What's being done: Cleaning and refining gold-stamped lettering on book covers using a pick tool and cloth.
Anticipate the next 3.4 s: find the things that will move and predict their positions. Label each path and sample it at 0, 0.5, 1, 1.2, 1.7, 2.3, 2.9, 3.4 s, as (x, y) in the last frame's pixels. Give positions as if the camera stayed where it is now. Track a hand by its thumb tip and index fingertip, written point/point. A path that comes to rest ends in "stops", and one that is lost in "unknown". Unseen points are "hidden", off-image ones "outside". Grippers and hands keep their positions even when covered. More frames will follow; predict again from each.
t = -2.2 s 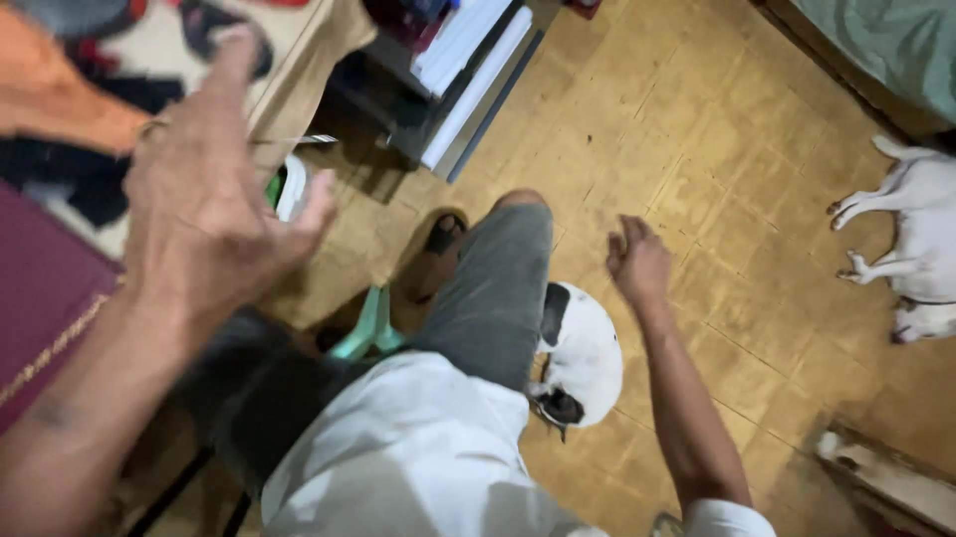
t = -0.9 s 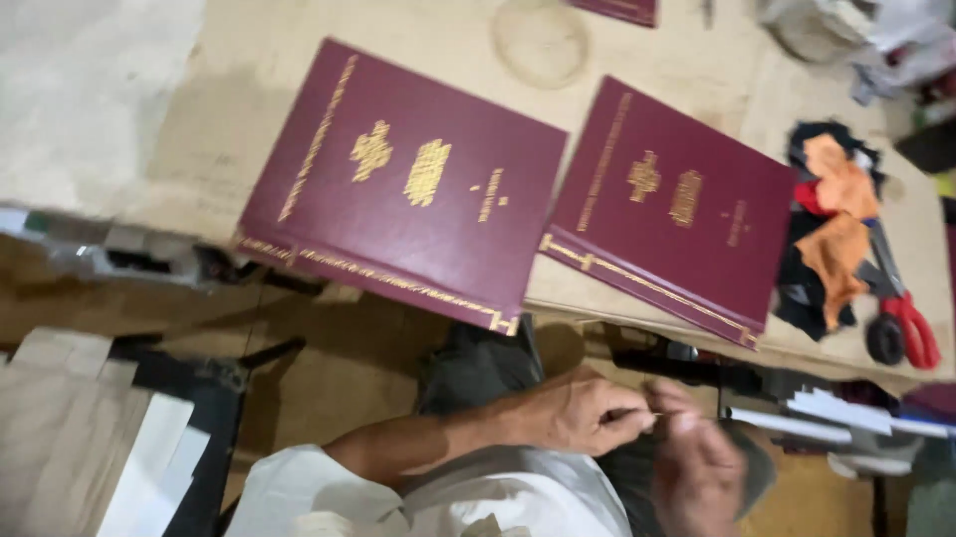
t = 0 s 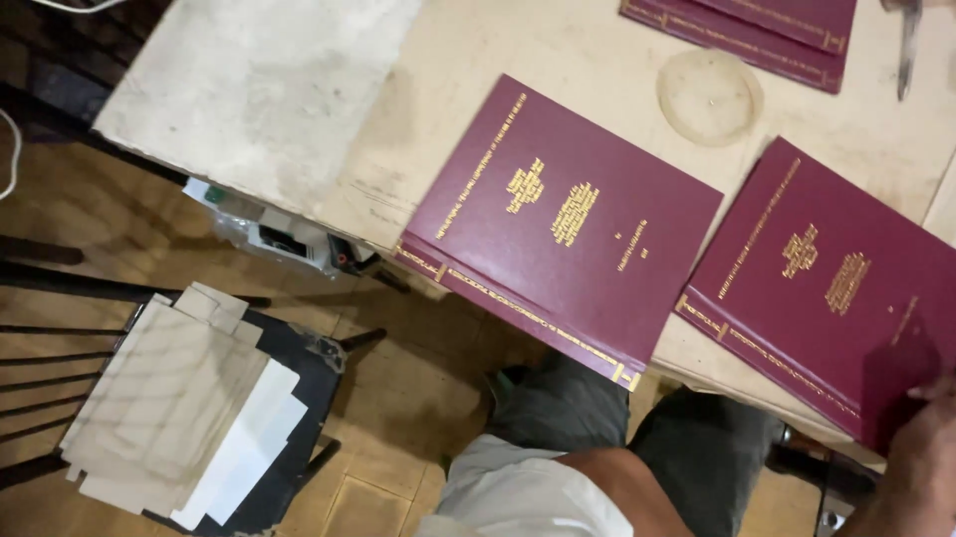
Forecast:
maroon hardbound book with gold lettering: (560, 227) (560, 227) (560, 227) (560, 227) (561, 211) (527, 173) (509, 169) (509, 169)
maroon hardbound book with gold lettering: (829, 291) (829, 291) (829, 291) (829, 291) (829, 291) (829, 291) (855, 287) (854, 289)
right hand: (948, 393)/(917, 396) outside outside outside outside outside outside outside

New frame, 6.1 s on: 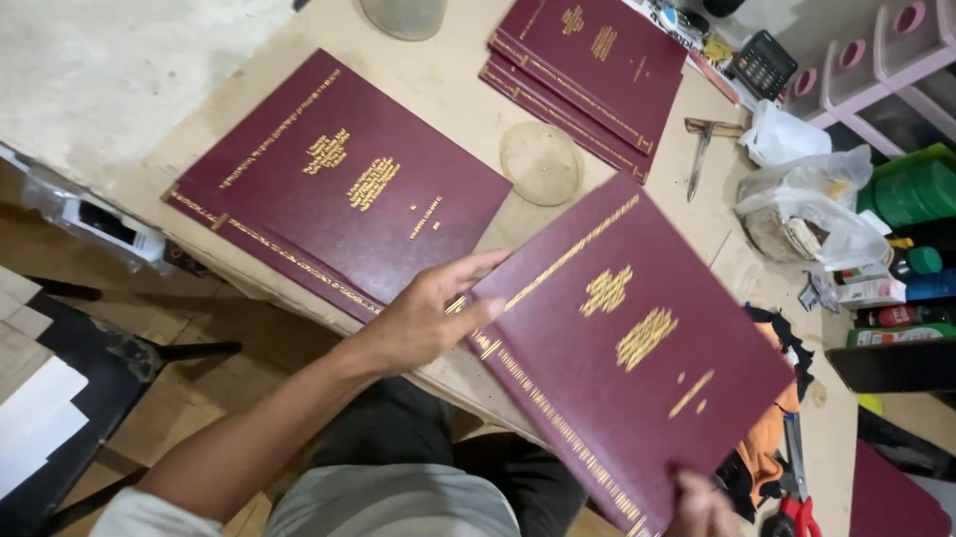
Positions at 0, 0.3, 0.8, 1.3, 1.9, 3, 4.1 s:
maroon hardbound book with gold lettering: (344, 186) (344, 186) (344, 186) (344, 186) (344, 186) (354, 197) (268, 109)
maroon hardbound book with gold lettering: (635, 351) (631, 249) (616, 263) (620, 275) (615, 280) (607, 323) (131, 453)
left hand: (502, 302)/(513, 250) (491, 237)/(501, 177) (476, 289)/(480, 236) (478, 300)/(478, 249) (479, 302)/(480, 254) (292, 243)/(168, 150) (139, 471)/(136, 412)
right hand: (671, 490)/(675, 467) (722, 421)/(709, 401) (707, 436)/(697, 416) (708, 435)/(699, 414) (703, 429)/(696, 410) (685, 418)/(665, 404) (430, 225)/(426, 209)

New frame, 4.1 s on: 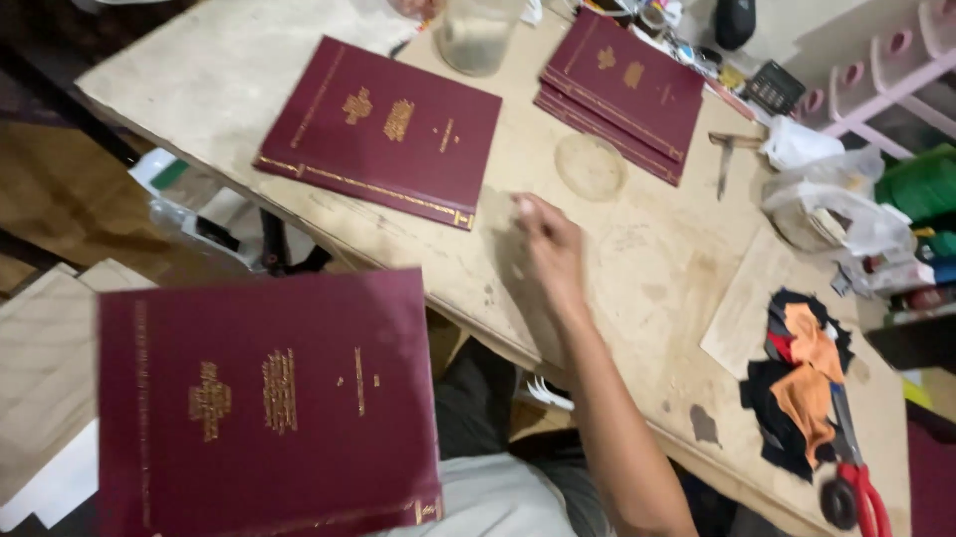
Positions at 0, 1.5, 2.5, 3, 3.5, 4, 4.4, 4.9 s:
maroon hardbound book with gold lettering: (272, 403) (639, 259) (621, 266) (607, 308) (584, 329) (583, 330) (595, 332) (600, 333)
left hand: (292, 405)/(289, 359) (540, 303)/(541, 269) (545, 304)/(543, 270) (522, 236)/(525, 212) (534, 215)/(536, 203) (538, 221)/(540, 207) (539, 228)/(541, 209) (534, 230)/(536, 213)
right hand: (522, 205)/(515, 196) (719, 357)/(720, 344) (715, 351)/(712, 338) (737, 368)/(730, 361) (686, 376)/(686, 359) (676, 373)/(681, 355) (689, 385)/(689, 369) (698, 399)/(701, 384)

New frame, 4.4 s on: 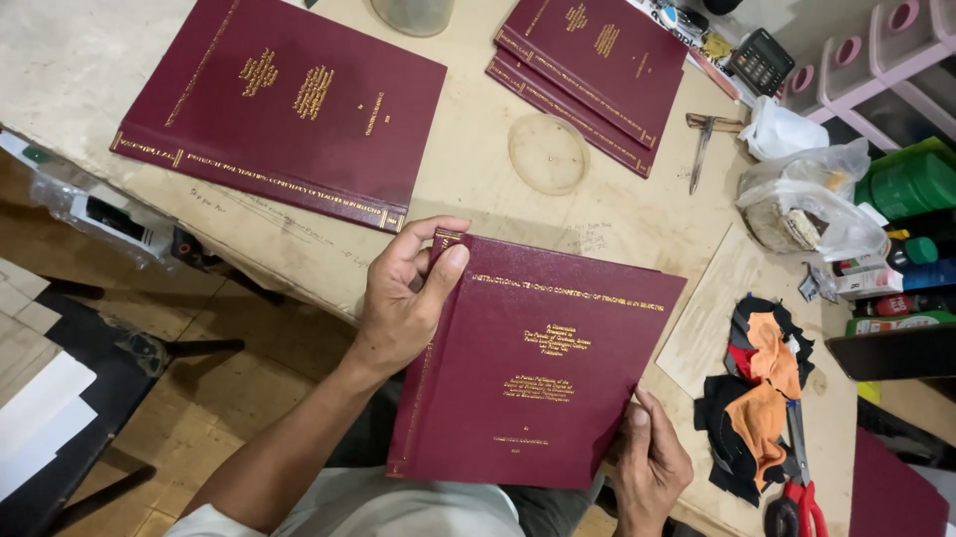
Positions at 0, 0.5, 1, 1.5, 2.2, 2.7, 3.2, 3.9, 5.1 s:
maroon hardbound book with gold lettering: (535, 362) (542, 362) (506, 354) (524, 322) (512, 311) (508, 306) (515, 315) (519, 336) (519, 336)
thin metal pick tool: hidden hidden hidden hidden (853, 236) (903, 252) (778, 211) (604, 153) (601, 154)
left hand: (462, 254)/(469, 226) (458, 255)/(465, 229) (460, 216)/(462, 183) (493, 185)/(496, 151) (495, 188)/(502, 172) (485, 199)/(488, 187) (491, 210)/(501, 194) (506, 238)/(517, 220) (571, 200)/(554, 159)
right hand: (638, 414)/(641, 393) (647, 427)/(653, 408) (697, 392)/(681, 376) (908, 259)/(893, 254) (845, 225)/(836, 228) (916, 252)/(903, 245) (910, 267)/(883, 264) (636, 152)/(628, 151) (626, 152)/(623, 145)

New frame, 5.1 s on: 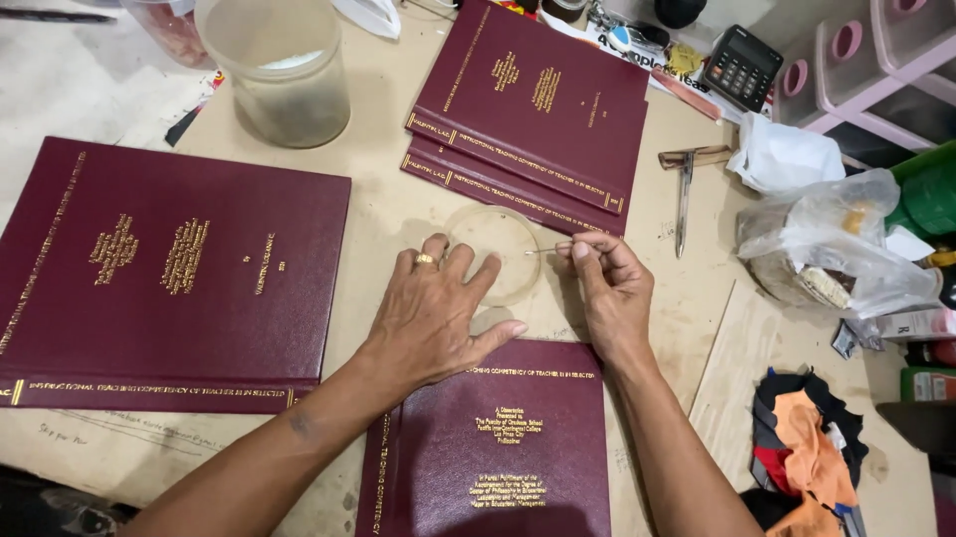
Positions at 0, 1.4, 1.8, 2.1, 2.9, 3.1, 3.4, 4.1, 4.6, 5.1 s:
thin metal pick tool: (550, 251) (533, 222) (529, 219) (540, 265) (544, 459) (547, 475) (539, 499) (530, 500) (528, 498) (518, 522)
left hand: (516, 328)/(492, 269) (505, 306)/(477, 256) (484, 285)/(479, 248) (473, 298)/(494, 264) (499, 500)/(514, 442) (493, 504)/(511, 453) (491, 513)/(510, 470) (488, 506)/(504, 466) (496, 507)/(512, 466) (501, 529)/(512, 463)
right hand: (579, 245)/(575, 235) (551, 231)/(547, 215) (558, 228)/(554, 212) (577, 275)/(574, 253) (582, 476)/(581, 449) (574, 489)/(575, 465) (559, 515)/(555, 503) (566, 514)/(544, 523) (564, 519)/(536, 519) outside/(529, 519)

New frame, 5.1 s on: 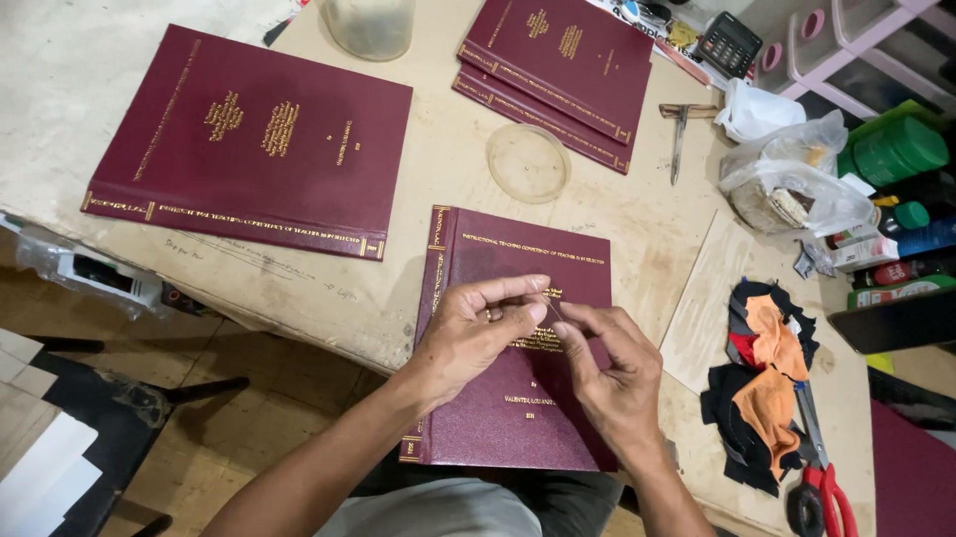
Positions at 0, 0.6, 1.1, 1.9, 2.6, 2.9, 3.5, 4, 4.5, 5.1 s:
thin metal pick tool: (556, 312) (666, 381) outside (765, 451) hidden hidden (532, 361) (528, 352) (542, 372) (529, 366)
left hand: (544, 314)/(549, 281) (530, 321)/(537, 301) (438, 318)/(452, 301) (503, 326)/(505, 310) (507, 339)/(513, 326) (508, 337)/(520, 326) (510, 340)/(517, 328) (512, 343)/(518, 340) (515, 350)/(512, 347) (531, 372)/(491, 361)
right hand: (558, 335)/(565, 308) (671, 410)/(677, 391) outside (780, 513)/(779, 463) outside/(747, 481) (732, 496)/(730, 465) (552, 408)/(556, 378) (549, 396)/(546, 368) (563, 403)/(551, 383) (550, 402)/(537, 387)

